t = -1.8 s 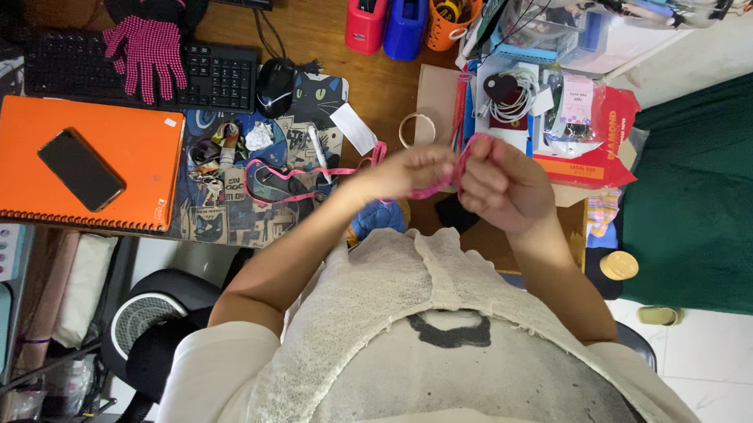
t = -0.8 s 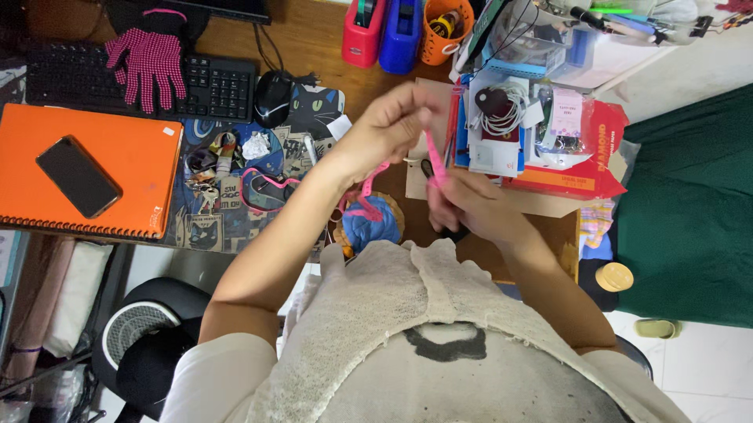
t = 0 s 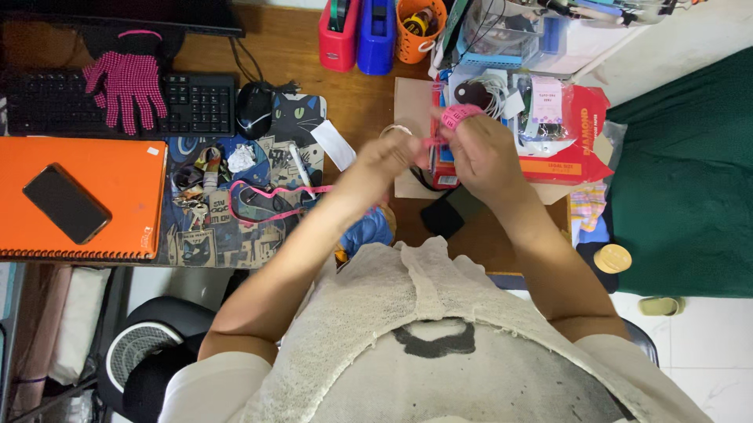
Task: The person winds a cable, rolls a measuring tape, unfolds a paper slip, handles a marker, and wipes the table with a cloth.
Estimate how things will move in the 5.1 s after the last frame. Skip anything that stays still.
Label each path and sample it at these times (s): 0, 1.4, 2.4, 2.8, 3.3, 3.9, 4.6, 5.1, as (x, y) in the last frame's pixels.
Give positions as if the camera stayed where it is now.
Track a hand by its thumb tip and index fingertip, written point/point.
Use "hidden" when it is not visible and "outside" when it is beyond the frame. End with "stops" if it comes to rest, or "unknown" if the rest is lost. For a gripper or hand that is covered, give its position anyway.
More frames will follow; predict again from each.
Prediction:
pink measuring tape: (449, 122) (410, 130) (440, 146) (439, 138) (492, 91) (422, 150) (430, 130) (397, 127)
left hand: (410, 146)/(419, 166) (396, 141)/(398, 119) (423, 126)/(424, 114) (434, 142)/(427, 128) (445, 152)/(446, 154) (394, 114)/(404, 95) (403, 160)/(398, 150) (343, 78)/(388, 58)
right hand: (448, 131)/(435, 111) (443, 189)/(448, 195) (466, 111)/(431, 113) (469, 117)/(452, 134) (500, 84)/(510, 38) (440, 179)/(443, 204) (420, 167)/(429, 136) (420, 186)/(417, 189)

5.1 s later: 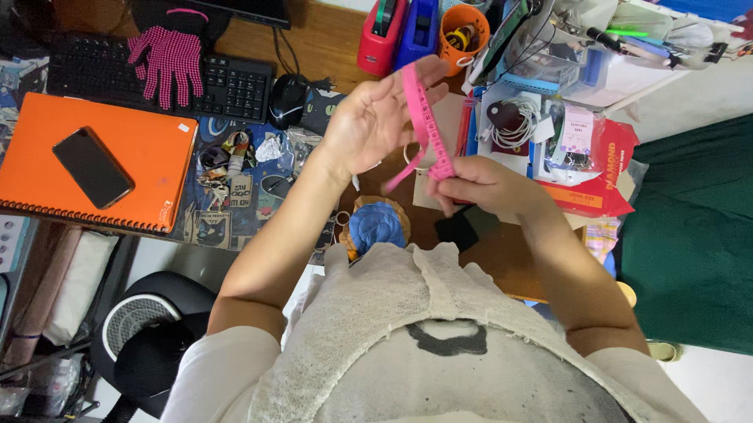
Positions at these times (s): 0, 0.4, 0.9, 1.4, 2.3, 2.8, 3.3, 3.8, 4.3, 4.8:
pink measuring tape: (428, 132) (459, 128) (425, 141) (409, 156) (427, 154) (408, 151) (409, 188) (408, 178) (402, 159) (407, 141)
left hand: (384, 78)/(429, 65) (420, 193)/(440, 184) (351, 139)/(363, 129) (419, 185)/(419, 146) (410, 165)/(423, 167) (399, 173)/(416, 173) (393, 162)/(399, 144) (396, 175)/(400, 153) (395, 153)/(388, 149) (395, 131)/(392, 122)
right hand: (443, 192)/(438, 196) (473, 101)/(454, 86) (439, 155)/(434, 135) (419, 149)/(413, 157) (437, 144)/(408, 147) (415, 140)/(396, 126) (401, 169)/(396, 196) (420, 152)/(404, 178) (410, 146)/(405, 133) (414, 153)/(413, 137)

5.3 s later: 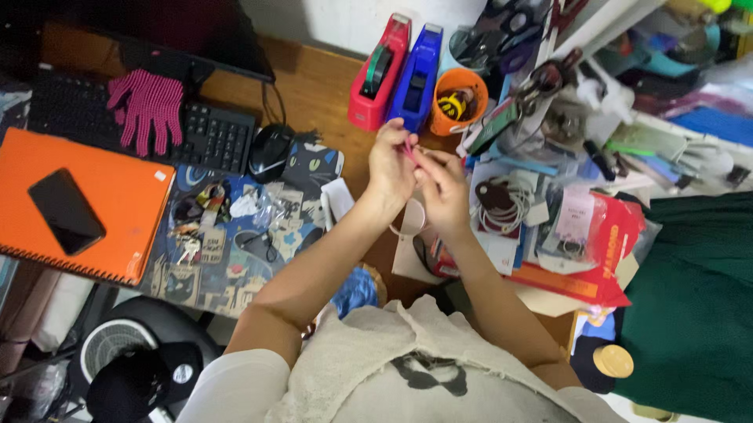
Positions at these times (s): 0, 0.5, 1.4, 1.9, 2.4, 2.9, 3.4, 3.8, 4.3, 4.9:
pink measuring tape: (408, 148) (446, 42) (468, 91) (443, 94) stops
white paper slip: (339, 200) (339, 200) (339, 200) (351, 179) (365, 198) (368, 188) (365, 197) (371, 226) (375, 229) (375, 232)
white marker with blue label: (327, 211) (327, 211) (327, 211) (327, 211) (330, 199) (287, 238) stops
left hand: (404, 133)/(399, 120) (442, 68)/(443, 60) (466, 94)/(465, 87) (338, 219)/(328, 218) (344, 219)/(334, 217) (369, 210)/(368, 202) (348, 188)/(338, 178) (381, 202)/(363, 181) (367, 193)/(366, 183) (359, 201)/(369, 194)
right hand: (419, 173)/(418, 154) (447, 113)/(458, 87) (444, 141)/(442, 115) (360, 195)/(372, 176) (380, 195)/(381, 194) (386, 178)/(392, 187) (392, 205)/(397, 184) (371, 246)/(393, 195) (427, 184)/(423, 186) (405, 191)/(400, 187)

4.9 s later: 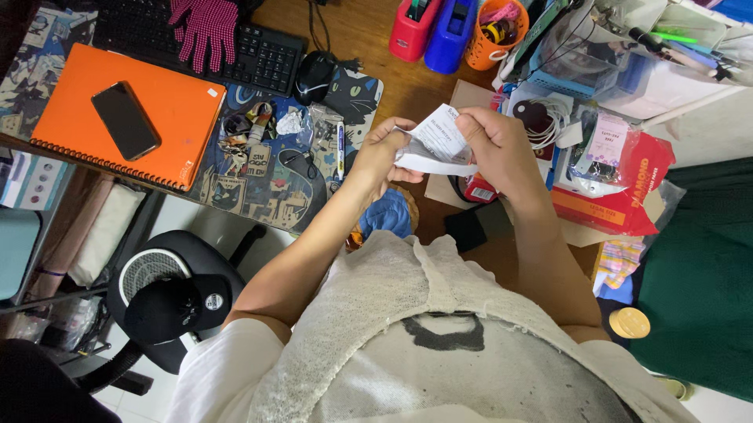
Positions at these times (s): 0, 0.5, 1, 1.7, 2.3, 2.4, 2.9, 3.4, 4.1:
white paper slip: (437, 143) (428, 149) (438, 140) (327, 211) (327, 199) (312, 201) hidden hidden hidden
white marker with blue label: (340, 150) (340, 150) (340, 150) (356, 145) (300, 170) (283, 172) (279, 146) (327, 118) (393, 173)
small black cord: (298, 163) (298, 163) (298, 163) (298, 163) (298, 163) (298, 163) (302, 154) (376, 170) hidden
left hand: (406, 135)/(417, 129) (397, 147)/(407, 146) (392, 133)/(418, 136) (296, 172)/(314, 191) (326, 164)/(330, 171) (306, 172)/(310, 172) (300, 154)/(295, 153) (329, 130)/(313, 116) (387, 188)/(376, 169)
right hand: (459, 120)/(453, 118) (462, 143)/(449, 93) (446, 143)/(445, 133) (364, 155)/(383, 132) (348, 156)/(346, 154) (352, 128)/(367, 99) (315, 170)/(304, 158) (372, 183)/(378, 171) (565, 143)/(573, 138)

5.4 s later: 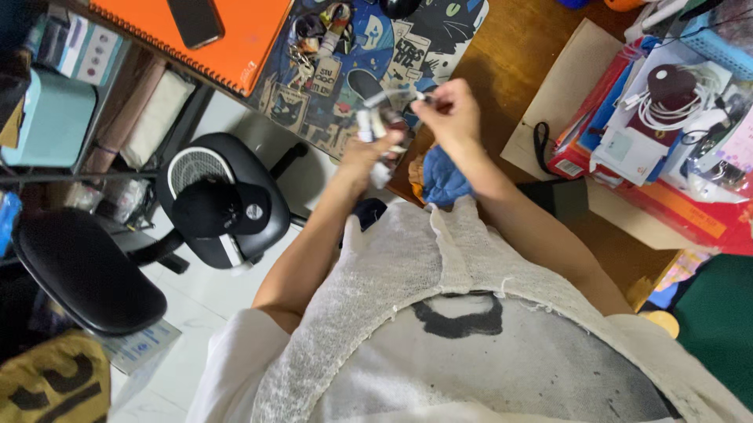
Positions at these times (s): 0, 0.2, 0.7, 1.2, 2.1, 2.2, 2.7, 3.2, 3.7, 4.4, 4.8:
white paper slip: (381, 170) (374, 160) (325, 139) (328, 141) (333, 144) (350, 147) (414, 155) (389, 158) (324, 162) (342, 133) (352, 116)
white marker with blue label: (365, 126) (354, 114) (312, 79) (295, 116) (331, 86) (354, 84) (408, 113) (362, 105) (281, 127) (328, 90) (354, 69)
thin roll of white tape: (394, 103) (365, 105) (337, 82) (315, 65) (369, 70) (395, 89) (675, 160) outside hidden hidden (725, 145)
patterned lanyard with keys: (321, 33) (321, 33) (321, 33) (321, 33) (321, 33) (321, 33) (321, 33) (321, 33) (321, 33) (334, 29) (383, 84)
left hand: (397, 136)/(390, 134) (384, 117)/(378, 116) (341, 90)/(358, 76) (336, 126)/(346, 100) (368, 113)/(373, 100) (386, 114)/(387, 108) (439, 127)/(442, 124) (396, 109)/(401, 111) (305, 110)/(309, 115) (333, 69)/(329, 38) (376, 86)/(375, 97)
right hand: (418, 105)/(436, 98) (382, 117)/(393, 103) (356, 102)/(349, 92) (351, 113)/(348, 104) (361, 126)/(371, 111) (390, 140)/(399, 124) (654, 191)/(672, 181) outside (409, 164)/(410, 143) (399, 107)/(400, 94) (419, 128)/(422, 117)

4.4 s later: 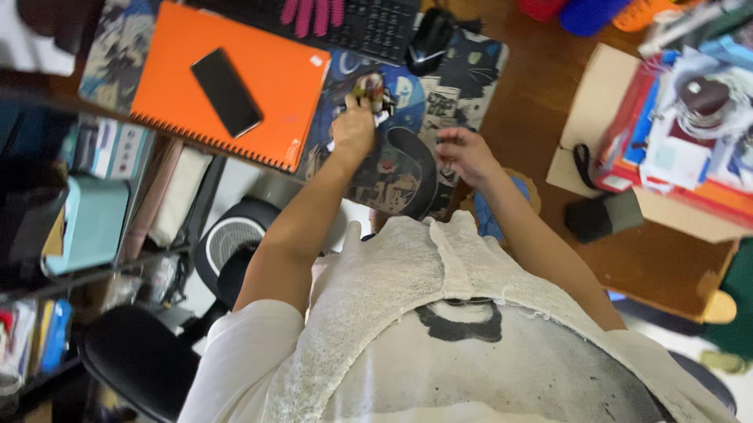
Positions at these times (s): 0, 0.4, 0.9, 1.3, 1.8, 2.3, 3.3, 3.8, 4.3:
white paper slip: (392, 180) (399, 163) (431, 163) (449, 163) (457, 158) (457, 158) (441, 190) (425, 207) (437, 167)
white marker with blue label: (375, 145) (394, 122) (417, 143) (426, 137) (435, 141) (432, 140) (440, 125) (438, 157) (455, 108)
patterned lanyard with keys: (369, 92) (428, 131) (478, 145) (487, 157) (504, 186) (499, 188) (476, 157) (518, 198) (530, 234)
crumpled white paper scrap: hidden hidden (434, 143) (449, 137) (460, 127) (456, 128) hidden hidden hidden
left hand: (369, 124)/(362, 99) (418, 133)/(416, 142) (422, 121)/(436, 135) (422, 110)/(442, 127) (441, 109)/(451, 111) (437, 111)/(447, 114) (462, 124)/(461, 139) (465, 162)/(461, 165) (483, 121)/(473, 132)
right hand: (441, 147)/(439, 136) (466, 163)/(465, 152) (464, 193)/(470, 178) (484, 195)/(487, 172) (508, 197)/(519, 180) (492, 202)/(497, 175) (434, 185)/(445, 167) (528, 186)/(528, 186) (581, 273)/(577, 268)

